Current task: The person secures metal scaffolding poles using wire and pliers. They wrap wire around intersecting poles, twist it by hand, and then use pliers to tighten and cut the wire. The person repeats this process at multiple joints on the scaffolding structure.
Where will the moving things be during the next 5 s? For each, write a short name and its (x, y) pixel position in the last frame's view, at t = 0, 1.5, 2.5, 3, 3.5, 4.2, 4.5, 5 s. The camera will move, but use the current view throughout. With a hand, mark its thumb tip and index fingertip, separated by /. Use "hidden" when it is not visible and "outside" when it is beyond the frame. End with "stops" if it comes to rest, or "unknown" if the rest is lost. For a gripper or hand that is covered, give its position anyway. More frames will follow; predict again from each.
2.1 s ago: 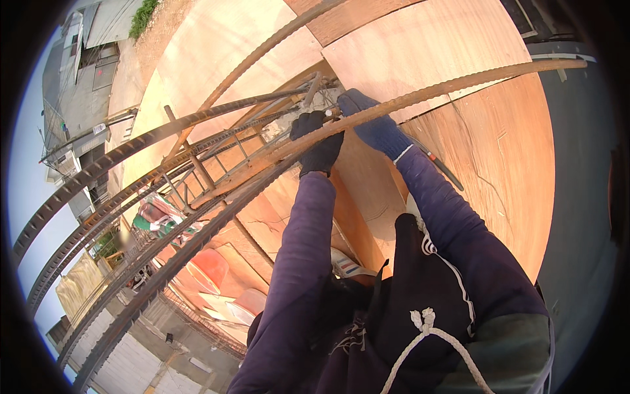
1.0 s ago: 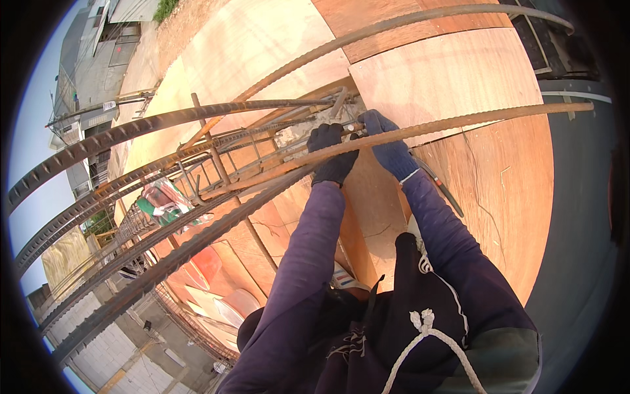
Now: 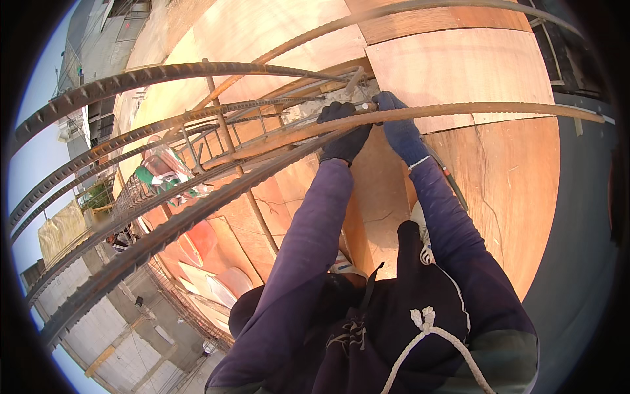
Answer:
left hand: (369, 118)/(355, 116) (369, 117)/(355, 113) (369, 113)/(353, 105) (371, 114)/(352, 110) (369, 113)/(352, 108) (370, 113)/(354, 109) (370, 114)/(352, 108) (368, 116)/(352, 102)
right hand: (377, 108)/(376, 104) (383, 98)/(375, 96) (383, 92)/(374, 94) (381, 89)/(373, 92) (381, 92)/(371, 93) stops

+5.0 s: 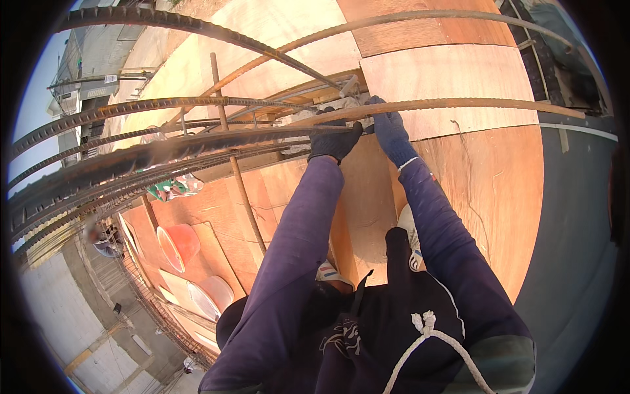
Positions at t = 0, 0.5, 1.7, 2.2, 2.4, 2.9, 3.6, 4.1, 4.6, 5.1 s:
camouflage bucket hat: (164, 166) (164, 166) (164, 166) (164, 166) (164, 166) (164, 166) (127, 203) (181, 313) (208, 294) (200, 302)
short thin tie wire: (467, 177) (467, 177) (411, 203) (310, 230) (322, 225) (310, 239) (325, 218) (335, 205) (316, 220) (307, 227)
left hand: (359, 125)/(344, 112) (357, 127)/(341, 114) (332, 277)/(341, 259) (199, 267)/(185, 251) (142, 326)/(122, 310) (159, 234)/(143, 232) (125, 202)/(126, 202) (171, 319)/(175, 319) (203, 297)/(200, 298) (275, 249)/(267, 239)
right hand: (372, 104)/(365, 105) (373, 107)/(370, 104) (404, 209)/(407, 210) (331, 229)/(344, 222) (340, 231)/(352, 223) (329, 246)/(335, 238) (371, 229)/(372, 226) (372, 212)/(369, 209) (336, 230)/(344, 225) (331, 238)/(338, 232)

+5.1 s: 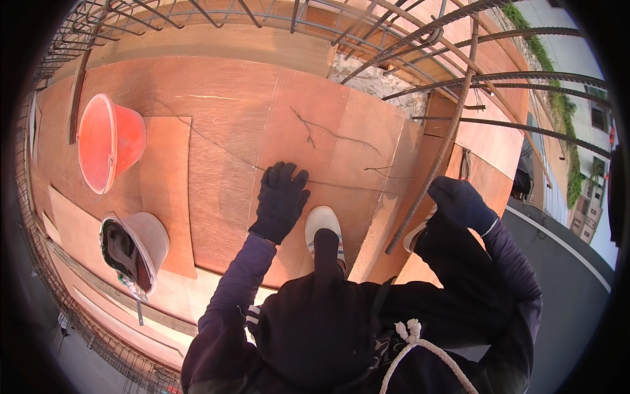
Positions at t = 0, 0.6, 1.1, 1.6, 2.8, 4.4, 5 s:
long thin tie wire: (281, 176) (258, 145) (149, 158) (196, 356) hidden hidden hidden
short thin tie wire: (394, 176) (448, 168) (397, 167) (371, 150) (321, 135) (344, 192) (335, 184)
left hand: (303, 191)/(300, 175) (286, 170)/(296, 158) (68, 243)/(62, 219) (128, 342)/(125, 339) (288, 159)/(288, 152) (325, 198)/(332, 189) (311, 200)/(320, 187)
right hand: (434, 195)/(433, 192) (475, 192)/(475, 191) (436, 171)/(434, 167) (404, 160)/(401, 156) (347, 137)/(347, 130) (353, 186)/(356, 183) (350, 194)/(348, 189)

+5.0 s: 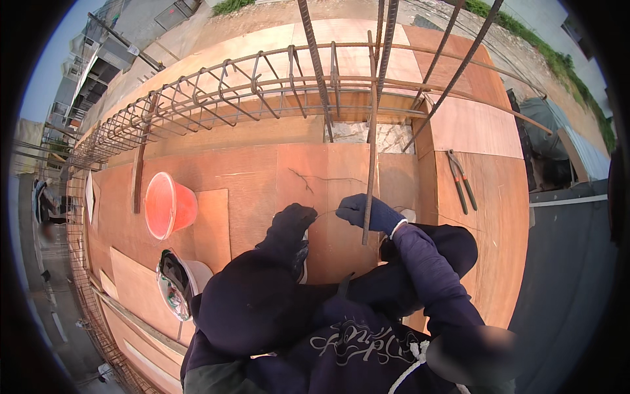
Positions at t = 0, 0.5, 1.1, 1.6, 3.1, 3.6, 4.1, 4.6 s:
short thin tie wire: (327, 212) (321, 210) (315, 195) (320, 198) (320, 177) (315, 180) (317, 177) (322, 172)
left hand: (312, 228)/(315, 215) (307, 188)/(309, 184) (310, 203)/(314, 200) (302, 203)/(306, 198) (262, 201)/(247, 191) (301, 195)/(305, 185) (293, 205)/(301, 200) (304, 204)/(310, 192)
right hand: (339, 216)/(341, 215) (339, 232)/(339, 227) (338, 222)/(341, 220) (336, 217)/(338, 217) (340, 201)/(345, 201) (335, 197)/(341, 198) (345, 189)/(344, 186) (347, 186)/(347, 182)

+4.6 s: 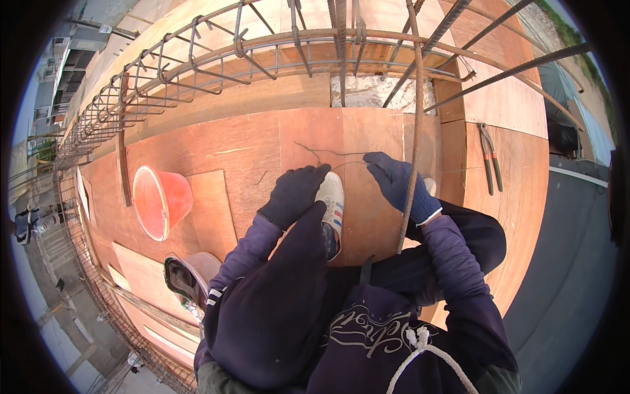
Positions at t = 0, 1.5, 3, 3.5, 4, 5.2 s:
short thin tie wire: (346, 164) (319, 213) (214, 217) stops
kinked tie wire with twisted end: (338, 154) (338, 154) (366, 181) (366, 182) (362, 186) (356, 148)
left hand: (317, 186)/(324, 170) (283, 217)/(286, 205) (350, 201)/(353, 179) (341, 189)/(355, 183) (356, 205)/(359, 209) (350, 176)/(357, 183)
right hand: (371, 169)/(371, 163) (362, 218)/(359, 212) (376, 184)/(378, 180) (377, 182)/(379, 178) (372, 183)/(372, 178) (364, 173)/(361, 169)

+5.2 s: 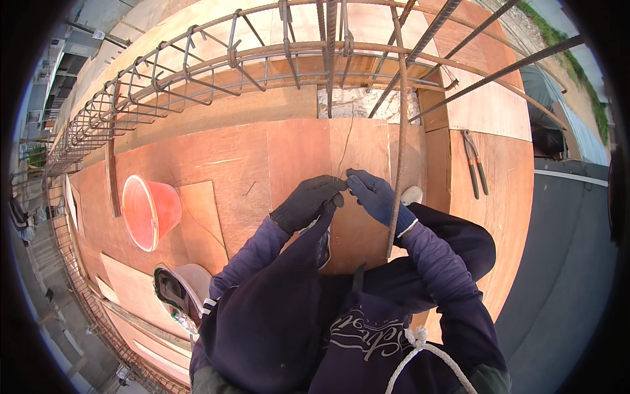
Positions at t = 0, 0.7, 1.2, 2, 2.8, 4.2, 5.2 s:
kinked tie wire with twisted end: (343, 158) (334, 174) (328, 176) (329, 177) (314, 178) (297, 180) (315, 171)
left hand: (337, 185)/(344, 192) (317, 154)/(327, 154) (285, 155)/(295, 152) (329, 174)/(333, 174) (322, 172)/(328, 168) (335, 186)/(339, 193) (284, 158)/(288, 152)
right hand: (351, 182)/(347, 178) (348, 180)/(346, 190) (368, 168)/(369, 179) (355, 174)/(351, 181) (346, 187)/(343, 189) (349, 199)/(346, 189) (353, 196)/(354, 188)

